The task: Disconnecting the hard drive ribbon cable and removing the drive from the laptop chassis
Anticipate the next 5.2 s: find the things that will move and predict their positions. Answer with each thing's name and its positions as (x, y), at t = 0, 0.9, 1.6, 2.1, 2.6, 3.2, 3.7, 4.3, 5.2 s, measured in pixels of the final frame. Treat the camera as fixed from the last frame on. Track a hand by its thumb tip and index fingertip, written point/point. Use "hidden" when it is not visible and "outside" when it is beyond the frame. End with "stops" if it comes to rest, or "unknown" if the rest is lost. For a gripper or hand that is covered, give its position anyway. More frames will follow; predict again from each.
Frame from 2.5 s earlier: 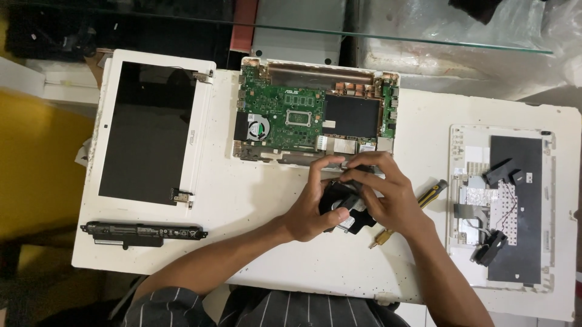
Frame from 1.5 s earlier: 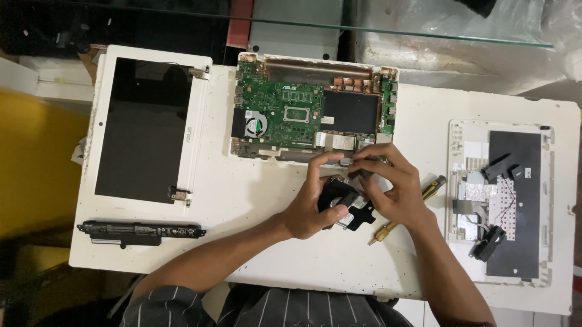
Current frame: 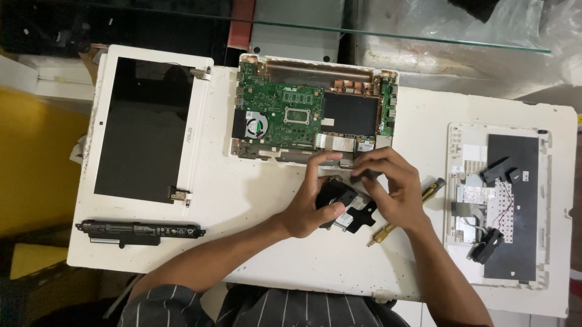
left hand: (341, 205)/(340, 159) (346, 216)/(346, 164) (335, 200)/(338, 157) (337, 200)/(338, 158) (333, 197)/(332, 153) (326, 196)/(328, 152) (327, 195)/(331, 150) (332, 202)/(336, 157) (338, 205)/(339, 159)
right hand: (361, 177)/(353, 173) (360, 182)/(354, 180) (359, 184)/(351, 181) (360, 178)/(353, 173) (353, 181)/(348, 177) (360, 185)/(358, 184) (363, 181)/(360, 179) (361, 178)/(356, 172) (358, 177)/(360, 181)

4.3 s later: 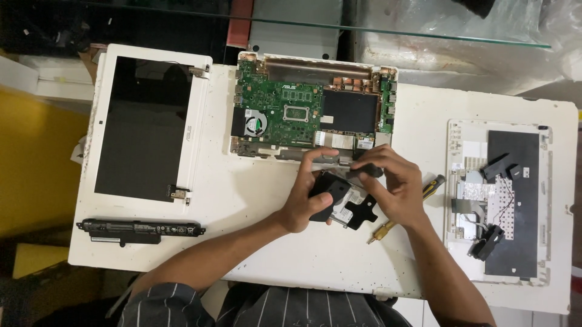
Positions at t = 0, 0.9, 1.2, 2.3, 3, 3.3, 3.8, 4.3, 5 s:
small dark sponge pad: (366, 171) (367, 168) (371, 176) (362, 176) (366, 174) (371, 173) (368, 173) (378, 168) (381, 165)
left hand: (330, 198)/(335, 153) (336, 201)/(337, 155) (335, 203)/(335, 155) (342, 206)/(344, 163) (336, 197)/(340, 157) (334, 201)/(338, 156) (337, 202)/(340, 157) (324, 191)/(330, 153) (321, 189)/(332, 165)
right hand: (359, 174)/(354, 168) (356, 173)/(359, 177) (355, 179)/(361, 182) (349, 180)/(356, 185) (354, 177)/(361, 187) (356, 176)/(365, 186) (357, 177)/(357, 186) (366, 174)/(369, 183) (369, 170)/(373, 182)

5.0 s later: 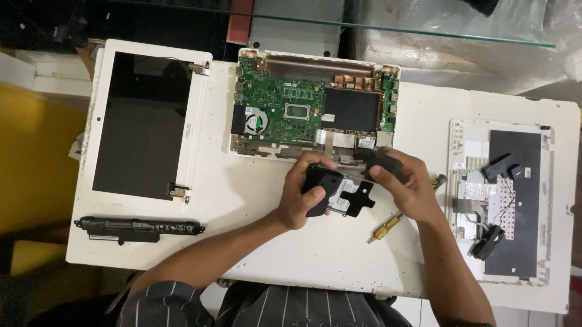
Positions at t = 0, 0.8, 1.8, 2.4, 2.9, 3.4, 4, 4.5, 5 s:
laptop hard drive with black cover: (335, 191) (332, 173) (333, 159) (330, 152) (331, 153) (331, 153) (333, 157) (336, 170) (331, 163)
small dark sponge pad: (383, 164) (390, 161) (390, 157) (370, 163) (374, 162) (374, 162) (390, 151) (386, 157) (381, 163)
left hand: (322, 189)/(333, 164) (335, 180)/(342, 179) (336, 163)/(324, 128) (328, 157)/(321, 127) (329, 159)/(323, 127) (330, 158)/(324, 129) (331, 159)/(326, 131) (340, 174)/(334, 144) (336, 166)/(331, 138)
right hand: (371, 170)/(375, 182) (387, 166)/(378, 167) (380, 157)/(380, 162) (356, 166)/(361, 164) (361, 164)/(368, 165) (360, 162)/(368, 164) (383, 149)/(384, 155) (372, 156)/(382, 162) (367, 162)/(379, 168)

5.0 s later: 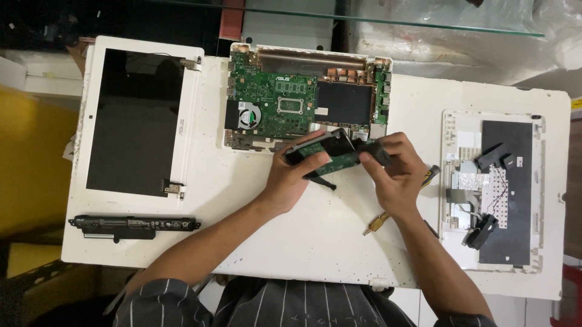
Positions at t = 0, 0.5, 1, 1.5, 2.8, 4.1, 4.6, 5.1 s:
laptop hard drive with black cover: (324, 154) (329, 163) (327, 169) (327, 169) (331, 177) (330, 170) stops
small dark sponge pad: (374, 153) (379, 155) (368, 164) (368, 164) (359, 176) (375, 172) (380, 174) (385, 175)
left hand: (330, 157)/(324, 130) (341, 169)/(342, 148) (342, 173)/(345, 155) (338, 170)/(341, 152) (344, 176)/(343, 163) (337, 175)/(350, 168) (338, 179)/(354, 173) (334, 177)/(351, 169)
right hand: (360, 152)/(372, 158) (365, 152)/(382, 149) (362, 153)/(365, 155) (359, 154)/(357, 157) (352, 163)/(345, 169) (373, 166)/(362, 169) (377, 167)/(365, 168) (385, 171)/(371, 173)

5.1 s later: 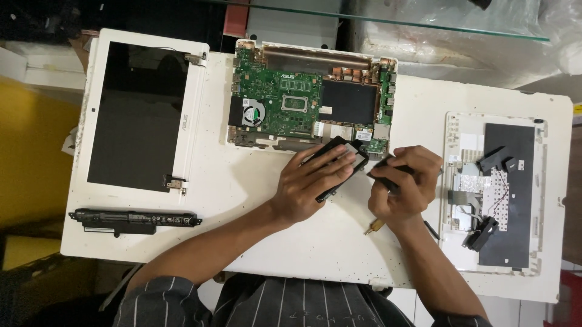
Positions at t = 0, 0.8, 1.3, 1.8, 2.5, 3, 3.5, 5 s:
laptop hard drive with black cover: (336, 167) (335, 171) (336, 174) (336, 168) (332, 163) (328, 160) (326, 159) (332, 169)
small dark sponge pad: (389, 174) (380, 173) (383, 176) (387, 181) (362, 181) (353, 186) (358, 176) (384, 159)
left hand: (339, 174)/(357, 167) (343, 177)/(361, 173) (343, 181)/(359, 176) (343, 178)/(356, 168) (341, 170)/(354, 164) (338, 173)/(351, 160) (338, 169)/(344, 165) (336, 178)/(344, 173)
right hand: (389, 170)/(376, 172) (376, 170)/(366, 169) (378, 173)/(370, 171) (383, 179)/(375, 178) (354, 181)/(347, 178) (349, 189)/(339, 189) (351, 179)/(343, 177) (384, 151)/(374, 150)

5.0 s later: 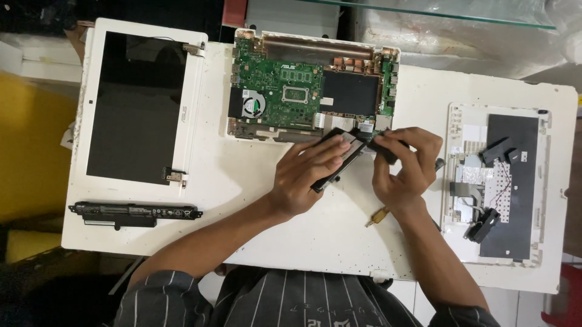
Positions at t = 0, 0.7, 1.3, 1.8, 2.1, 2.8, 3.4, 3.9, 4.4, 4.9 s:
laptop hard drive with black cover: (334, 159) (331, 158) (335, 161) (340, 166) (343, 166) (332, 155) (330, 138) (341, 143) (342, 152) (339, 151)
small dark sponge pad: (387, 149) (371, 151) (373, 157) (354, 171) (345, 182) (384, 144) (399, 134) (338, 159) (340, 155) (362, 143)
left hand: (338, 168)/(346, 163) (342, 161)/(335, 143) (347, 164)/(340, 147) (350, 165)/(350, 151) (351, 166)/(350, 157) (339, 159)/(332, 144) (337, 139)/(319, 119) (317, 134)/(338, 107) (318, 131)/(347, 117) (311, 129)/(346, 114)
right hand: (386, 141)/(376, 140) (364, 142)/(361, 141) (370, 146)/(361, 147) (352, 158)/(344, 162) (342, 168)/(338, 170) (391, 133)/(380, 135) (390, 132)/(407, 130) (343, 153)/(331, 155) (344, 155)/(330, 155) (358, 147)/(349, 145)

